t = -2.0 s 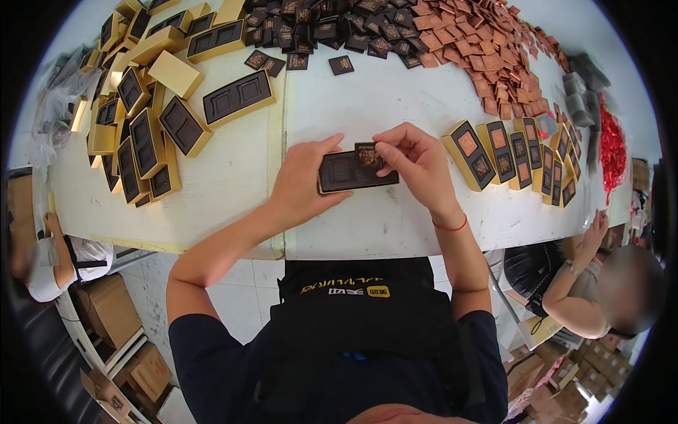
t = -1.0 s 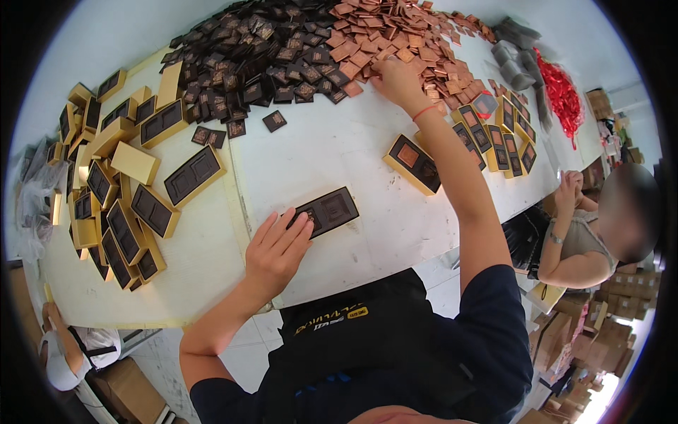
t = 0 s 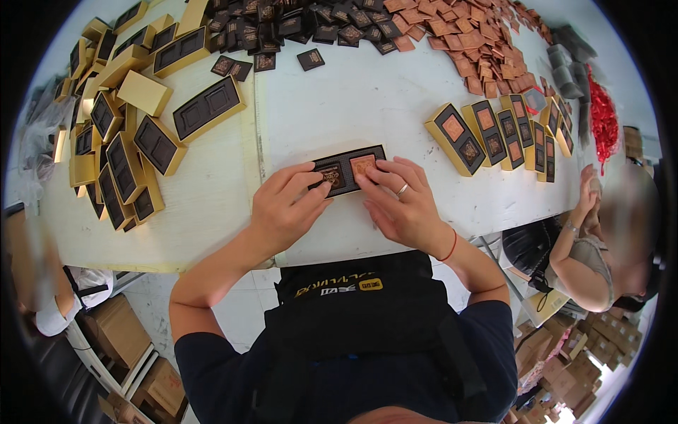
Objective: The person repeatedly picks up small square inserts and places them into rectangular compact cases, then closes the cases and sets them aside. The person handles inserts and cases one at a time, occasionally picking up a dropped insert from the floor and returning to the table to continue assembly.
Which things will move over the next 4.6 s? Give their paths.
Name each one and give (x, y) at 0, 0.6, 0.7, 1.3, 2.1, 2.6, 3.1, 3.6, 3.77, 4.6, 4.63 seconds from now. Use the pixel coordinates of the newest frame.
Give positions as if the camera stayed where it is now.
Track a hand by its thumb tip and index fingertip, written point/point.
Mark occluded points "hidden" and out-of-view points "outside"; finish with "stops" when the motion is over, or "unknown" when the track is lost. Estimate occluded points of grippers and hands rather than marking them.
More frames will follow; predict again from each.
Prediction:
gold case with black tray: (347, 172) (353, 167) (396, 145) (448, 96) stops
gold case with black tray: (209, 108) (207, 110) (207, 109) (315, 154) (338, 176) (342, 175) (340, 176) (339, 176) (338, 176) (343, 177) (343, 178)
dark brown square insert: (329, 176) (333, 167) (340, 161) (384, 126) (440, 85) stops
copper square insert: (363, 166) hidden hidden hidden (451, 119) stops
copper square insert: hidden hidden hidden hidden hidden (455, 43) (414, 109) (370, 164) (368, 167) (359, 176) (364, 175)
left hand: (324, 199)/(326, 187) (211, 127)/(183, 98) (211, 130)/(186, 101) (299, 176)/(298, 133) (321, 200)/(315, 144) (317, 198)/(320, 171) (316, 200)/(319, 172) (316, 199)/(318, 169) (317, 199)/(317, 167) (310, 199)/(315, 177) (307, 200)/(314, 178)
right hand: (375, 201)/(363, 178) (339, 187)/(330, 147) (371, 166)/(372, 127) (385, 38)/(387, 26) (333, 177)/(328, 170) (443, 44)/(449, 38) (423, 112)/(409, 105) (389, 170)/(368, 160) (375, 181)/(344, 178) (354, 213)/(343, 179) (350, 213)/(336, 180)

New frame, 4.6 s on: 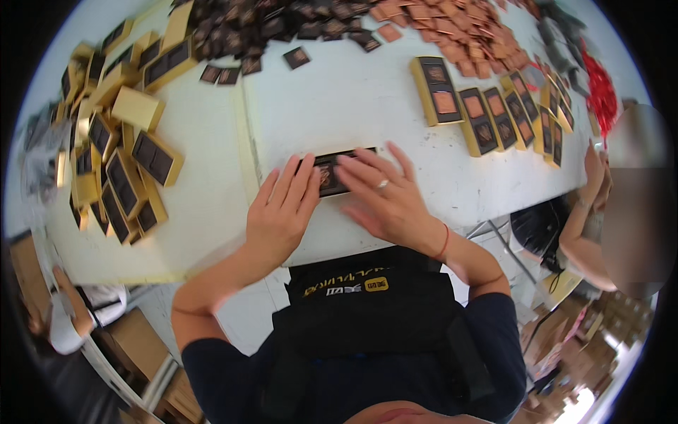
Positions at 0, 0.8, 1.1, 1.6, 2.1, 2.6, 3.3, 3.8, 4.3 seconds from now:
gold case with black tray: (339, 172) (477, 116) (472, 122) stops
gold case with black tray: (157, 158) (173, 163) (297, 177) (323, 168) (337, 176) (340, 174) (339, 174) (350, 171) (458, 142)
dark brown square insert: (324, 176) (432, 124) (472, 107) stops
copper square insert: (359, 167) (455, 141) (484, 134) stops
dark brown square insert: (297, 57) (297, 57) (291, 59) (316, 128) (328, 174) (328, 176) (329, 179) (337, 166) (456, 128)
copper square insert: hidden hidden hidden hidden hidden outside (360, 162) (369, 179) (470, 155)
left hand: (306, 198)/(310, 175) (211, 181)/(176, 153) (316, 217)/(291, 158) (311, 193)/(302, 142) (322, 198)/(324, 175) (318, 192)/(326, 178) (318, 197)/(326, 189) (207, 163)/(180, 148) (144, 186)/(114, 183)
right hand: (351, 206)/(332, 175) (446, 111)/(454, 84) (295, 74)/(301, 59) (336, 113)/(337, 122) (341, 161)/(342, 155) (390, 8)/outside (372, 206)/(360, 155) (362, 194)/(353, 161) (391, 79)/(389, 51)

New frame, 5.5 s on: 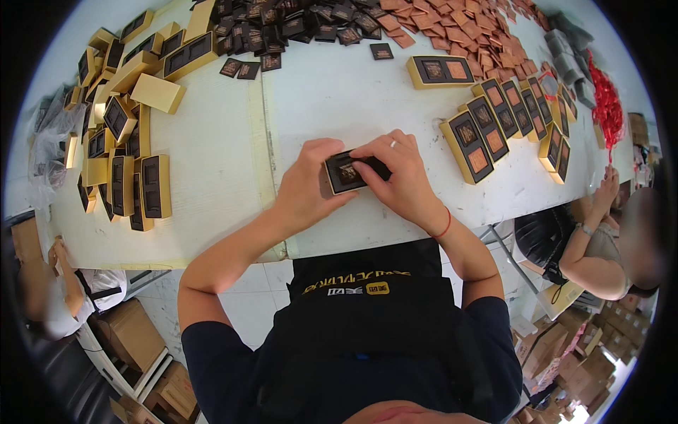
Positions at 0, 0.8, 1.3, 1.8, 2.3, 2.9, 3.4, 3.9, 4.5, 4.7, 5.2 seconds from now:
gold case with black tray: (358, 170) (374, 167) (372, 166) (363, 171) (456, 138) (476, 128) stops
gold case with black tray: (156, 187) (156, 187) (156, 187) (156, 187) (154, 199) (343, 165) (367, 164) (370, 167) stops
dark brown square insert: (349, 172) (355, 170) (352, 173) (351, 174) (450, 133) (486, 121) stops
copper square insert: hidden (431, 25) (386, 165) (384, 169) hidden hidden (474, 139) stops
dark brown square insert: hidden hidden hidden hidden hidden hidden (368, 151) (357, 168) stops
copper square insert: hidden hidden hidden hidden hidden hidden hidden hidden (436, 32) (448, 42) (398, 172)
left hand: (352, 196)/(341, 149) (348, 189)/(353, 177) (343, 195)/(352, 179) (341, 197)/(348, 180) (153, 201)/(127, 194) (334, 189)/(333, 142) (349, 189)/(338, 130) (358, 191)/(350, 139) (353, 187)/(359, 174) (351, 189)/(353, 181) (348, 191)/(351, 181)
right hand: (362, 168)/(361, 160) (422, 28)/(434, 22) (384, 188)/(403, 150) (368, 204)/(369, 162) (445, 149)/(458, 126) (376, 57)/(376, 58) (375, 141)/(361, 131) (374, 144)/(375, 134) (433, 34)/(437, 25) (450, 43)/(445, 39) (411, 162)/(402, 153)

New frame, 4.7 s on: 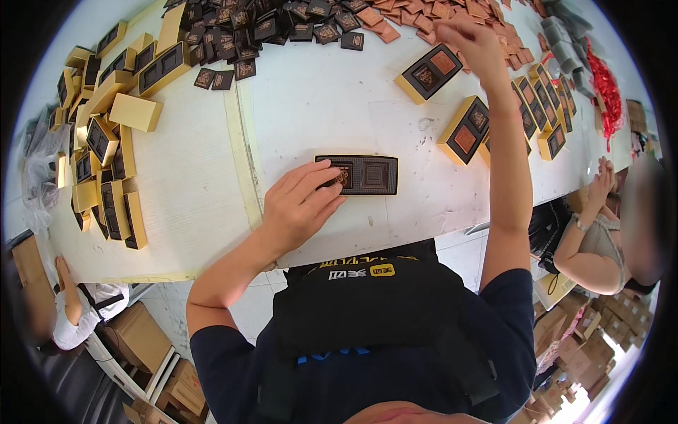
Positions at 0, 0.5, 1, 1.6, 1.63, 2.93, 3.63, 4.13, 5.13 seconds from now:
gold case with black tray: (429, 73) (429, 73) (429, 73) (429, 73) (429, 73) (429, 73) (448, 65) stops
gold case with black tray: (356, 175) (357, 176) (358, 176) (358, 177) (357, 176) (352, 175) (450, 125) stops
gold case with black tray: (114, 210) (114, 210) (114, 210) (114, 210) (114, 210) (114, 210) (197, 178) (335, 171) (336, 176)
dark brown square insert: (423, 76) (423, 76) (423, 76) (423, 76) (423, 76) (423, 76) (452, 72) (449, 72) (445, 72)
dark brown square insert: (341, 176) (342, 176) (342, 176) (342, 176) (341, 176) (339, 175) (445, 115) stops
copper square insert: (442, 32) (389, 172) (383, 174) (382, 174) (383, 173) hidden hidden (468, 136) (468, 136)
copper square insert: hidden hidden hidden hidden hidden hidden hidden (396, 23) (322, 177)
left hand: (337, 195)/(338, 189) (334, 197)/(336, 189) (338, 198)/(338, 190) (335, 198)/(337, 190) (335, 198)/(337, 190) (179, 158)/(154, 142) (212, 188)/(204, 172) (323, 196)/(317, 146) (333, 195)/(318, 138)
right hand: (443, 35)/(438, 29) (398, 168)/(389, 157) (402, 186)/(389, 180) (393, 190)/(385, 160) (393, 191)/(388, 160) (351, 205)/(345, 162) (433, 81)/(451, 47) (394, 33)/(396, 20) (335, 188)/(322, 170)

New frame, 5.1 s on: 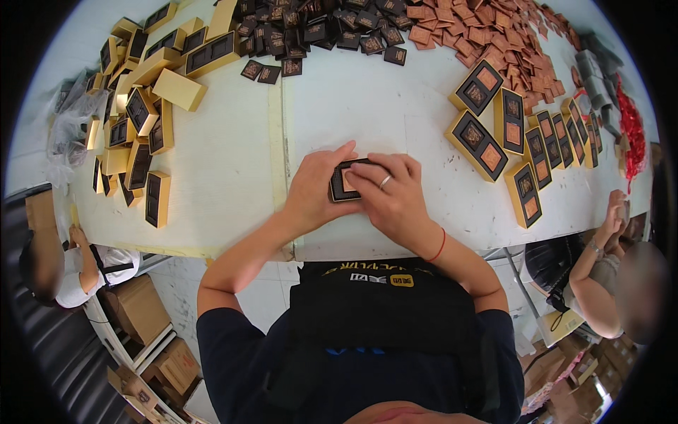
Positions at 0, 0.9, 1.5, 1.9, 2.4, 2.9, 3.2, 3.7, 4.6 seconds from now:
gold case with black tray: (364, 180) (373, 178) (377, 179) (368, 177) (370, 177) (499, 163) (540, 142) hidden hidden
gold case with black tray: (157, 198) (157, 198) (157, 198) (157, 198) (157, 198) (157, 198) (185, 180) (383, 165) (386, 170)
copper square insert: (351, 180) (357, 180) (355, 179) (354, 178) (357, 182) (497, 154) hidden hidden hidden
dark brown square insert: (269, 74) (346, 140) (391, 174) (388, 174) (387, 172) (508, 180) hidden hidden hidden
dark brown square insert: (394, 55) (394, 55) (394, 55) (394, 55) (394, 55) (394, 55) (394, 55) (397, 54) (378, 164)
left hand: (358, 199)/(352, 143) (335, 125)/(335, 126) (384, 173)/(380, 159) (334, 189)/(334, 181) (339, 207)/(351, 195) (183, 178)/(141, 172) (197, 198)/(172, 188) (358, 188)/(371, 145) (359, 192)/(362, 144)
right hand: (361, 192)/(352, 173) (390, 175)/(389, 145) (397, 167)/(403, 157) (389, 167)/(392, 162) (397, 203)/(388, 177) (489, 178)/(510, 150) (505, 143)/(528, 116) (399, 67)/(405, 57) (380, 164)/(379, 158)

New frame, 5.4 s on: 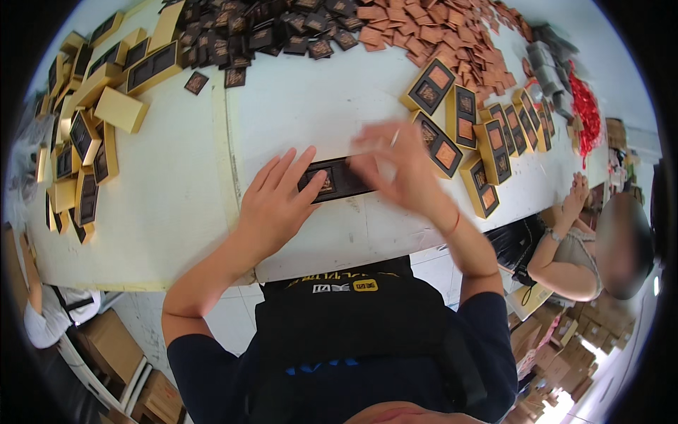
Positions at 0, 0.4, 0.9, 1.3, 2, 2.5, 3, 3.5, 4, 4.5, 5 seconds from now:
gold case with black tray: (337, 179) (339, 178) (338, 179) (336, 180) (340, 180) (421, 145) hidden hidden hidden hidden hidden
gold case with black tray: (121, 110) (121, 110) (121, 110) (121, 110) (121, 110) (121, 110) (109, 107) (273, 169) (334, 223) (347, 220) (343, 221)
gold case with black tray: (155, 68) (155, 68) (155, 68) (155, 68) (155, 68) (155, 68) (154, 72) (335, 135) stops
dark brown square insert: (323, 181) (321, 180) (322, 181) (324, 181) (324, 180) (413, 137) hidden hidden hidden hidden hidden
copper square insert: hidden hidden (394, 59) (362, 171) (356, 176) (438, 163) hidden hidden hidden hidden hidden
dark brown square insert: hidden hidden hidden hidden hidden hidden hidden (342, 56) (336, 223) (334, 227) (338, 235)
left hand: (310, 203)/(323, 174) (307, 203)/(321, 173) (305, 205)/(321, 173) (309, 207)/(320, 168) (309, 207)/(319, 174) (150, 137)/(120, 125) (122, 111)/(97, 106) (234, 154)/(272, 141) (315, 239)/(318, 195) (323, 242)/(325, 203) (326, 242)/(323, 201)
right hand: (362, 163)/(360, 154) (368, 42)/(371, 34) (385, 58)/(399, 56) (361, 170)/(366, 159) (365, 202)/(359, 172) (412, 173)/(436, 142) (328, 60)/(322, 36) (338, 61)/(347, 43) (328, 228)/(342, 208) (351, 250)/(339, 231) (344, 249)/(333, 226)

